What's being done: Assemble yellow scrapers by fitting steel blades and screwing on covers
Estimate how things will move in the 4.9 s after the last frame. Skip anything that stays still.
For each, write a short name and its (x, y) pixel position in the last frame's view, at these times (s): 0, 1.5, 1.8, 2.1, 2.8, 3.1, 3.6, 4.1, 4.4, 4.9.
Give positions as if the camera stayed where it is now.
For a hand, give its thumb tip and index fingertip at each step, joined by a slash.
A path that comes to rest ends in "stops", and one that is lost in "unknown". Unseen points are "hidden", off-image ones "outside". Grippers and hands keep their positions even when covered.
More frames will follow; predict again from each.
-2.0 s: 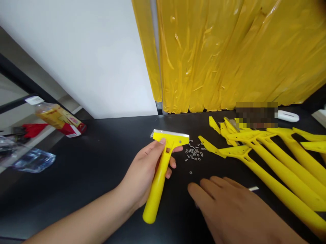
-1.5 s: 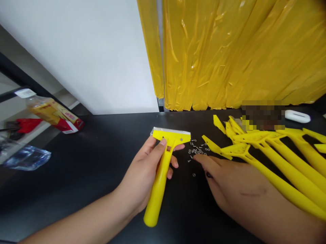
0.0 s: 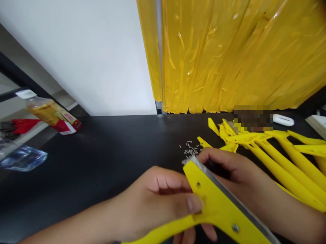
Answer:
yellow scraper with steel blade: (188, 218) (161, 179) (160, 174) (161, 176) (160, 175) (160, 174) (159, 175) (159, 175) (160, 175) (162, 182)
small red-handled screwdriver: hidden (231, 143) (216, 159) (211, 163) (211, 165) (214, 165) (219, 161) (217, 161) (218, 158) (231, 153)
left hand: (209, 196)/(216, 217) (179, 147)/(177, 155) (176, 143)/(172, 148) (177, 143)/(174, 150) (177, 144)/(175, 148) (176, 144)/(173, 147) (177, 144)/(173, 148) (177, 144)/(173, 148) (177, 144)/(173, 149) (179, 148)/(178, 154)

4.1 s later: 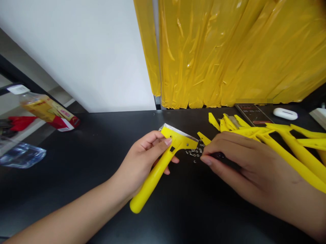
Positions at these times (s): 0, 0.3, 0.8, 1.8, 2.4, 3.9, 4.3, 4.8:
yellow scraper with steel blade: (158, 170) (159, 170) (161, 177) (161, 181) (164, 180) (165, 178) (164, 179) (163, 176)
small red-handled screwdriver: (218, 155) (219, 153) (233, 147) (217, 162) (209, 158) (213, 156) (209, 155) (211, 148)
left hand: (176, 138)/(172, 143) (176, 139)/(172, 144) (178, 143)/(177, 150) (184, 150)/(184, 155) (183, 149)/(184, 154) (182, 148)/(180, 155) (182, 147)/(180, 155) (182, 147)/(183, 141)
right hand: (208, 156)/(205, 162) (207, 154)/(205, 159) (236, 147)/(231, 141) (219, 164)/(208, 162) (214, 163)/(208, 159) (214, 157)/(217, 161) (215, 156)/(214, 158) (215, 151)/(216, 155)

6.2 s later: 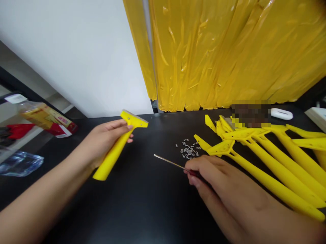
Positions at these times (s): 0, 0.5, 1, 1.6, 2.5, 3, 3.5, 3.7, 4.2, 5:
yellow scraper with steel blade: (117, 148) (86, 145) (84, 148) stops
small red-handled screwdriver: (186, 169) (220, 174) (239, 162) (229, 165) (216, 170) (222, 152) (233, 124) (239, 114) (235, 121) (223, 142)
yellow scraper handle: (257, 173) (257, 173) (244, 170) (156, 191) (154, 189) (153, 182) (155, 185) (155, 185) (158, 189) (161, 204)
yellow cover plate: (204, 144) (204, 144) (204, 144) (204, 144) (199, 151) (196, 189) stops
steel blade: hidden hidden hidden hidden hidden hidden hidden (225, 114) (222, 126) (212, 168)
left hand: (138, 127)/(133, 127) (100, 131)/(98, 131) (142, 144)/(144, 148) (170, 155)/(172, 161) (170, 152)/(169, 162) (166, 150)/(163, 156) (169, 152)/(165, 158) (169, 153)/(165, 159) (177, 156)/(176, 170) (191, 173)/(188, 185)
right hand: (202, 177)/(188, 177) (224, 170)/(219, 167) (234, 167)/(240, 164) unknown

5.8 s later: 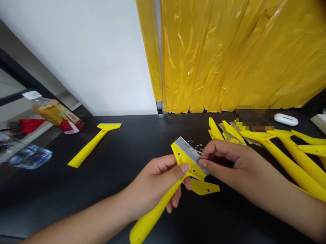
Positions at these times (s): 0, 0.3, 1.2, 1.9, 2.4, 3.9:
small red-handled screwdriver: (209, 158) (203, 163) (218, 186) (204, 181) (217, 151) (220, 156)
yellow scraper handle: (166, 195) (166, 200) (156, 189) (155, 185) (167, 206) (175, 168)
yellow cover plate: (203, 188) (203, 188) (197, 186) (202, 187) (200, 162) (181, 157)
steel blade: (192, 155) (190, 160) (175, 148) (173, 144) (194, 172) (185, 150)
left hand: (193, 163)/(190, 177) (194, 167)/(189, 185) (178, 148)/(172, 169) (174, 143)/(170, 165) (192, 167)/(188, 185) (184, 165)/(183, 174)
right hand: (198, 160)/(206, 169) (196, 167)/(207, 178) (205, 187)/(202, 178) (211, 191)/(204, 186) (198, 156)/(206, 166) (197, 159)/(200, 171)

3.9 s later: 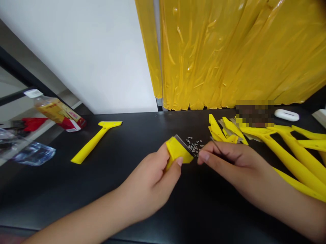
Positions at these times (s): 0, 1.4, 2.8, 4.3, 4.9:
small red-handled screwdriver: (218, 150) (210, 159) (222, 146) (218, 152) (217, 153)
yellow scraper handle: (174, 163) (158, 180) (161, 185) (161, 188) (162, 189)
yellow cover plate: (180, 152) (172, 142) (177, 150) (179, 153) (180, 155)
steel blade: (184, 145) (173, 135) (179, 141) (181, 145) (181, 146)
left hand: (183, 160)/(182, 168) (176, 144)/(176, 160) (181, 151)/(179, 172) (185, 155)/(180, 163) (186, 157)/(180, 166)
right hand: (196, 154)/(199, 166) (210, 154)/(199, 153) (198, 153)/(206, 163) (195, 160)/(201, 167) (198, 152)/(201, 165)

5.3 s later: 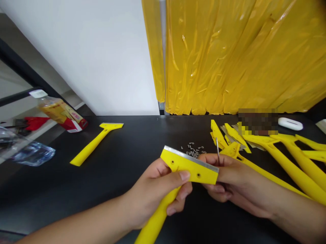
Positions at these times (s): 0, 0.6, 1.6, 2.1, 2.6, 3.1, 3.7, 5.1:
small red-handled screwdriver: (219, 156) (223, 151) hidden hidden (218, 159) (217, 159) (218, 161) (207, 156)
yellow scraper handle: (167, 199) (165, 201) (155, 193) (157, 194) (162, 198) (160, 198) (160, 198) (161, 196)
yellow cover plate: (189, 169) (188, 168) (173, 152) (174, 153) (182, 162) (181, 161) (181, 161) (180, 158)
steel blade: (192, 158) (191, 158) (174, 143) (175, 143) (184, 151) stops
left hand: (191, 171)/(189, 177) (191, 172)/(188, 177) (176, 154)/(171, 176) (178, 156)/(173, 174) (186, 166)/(184, 177) (185, 165)/(180, 174) (186, 165)/(181, 174) (186, 163)/(180, 180)
right hand: (200, 174)/(204, 177) (206, 176)/(209, 170) unknown

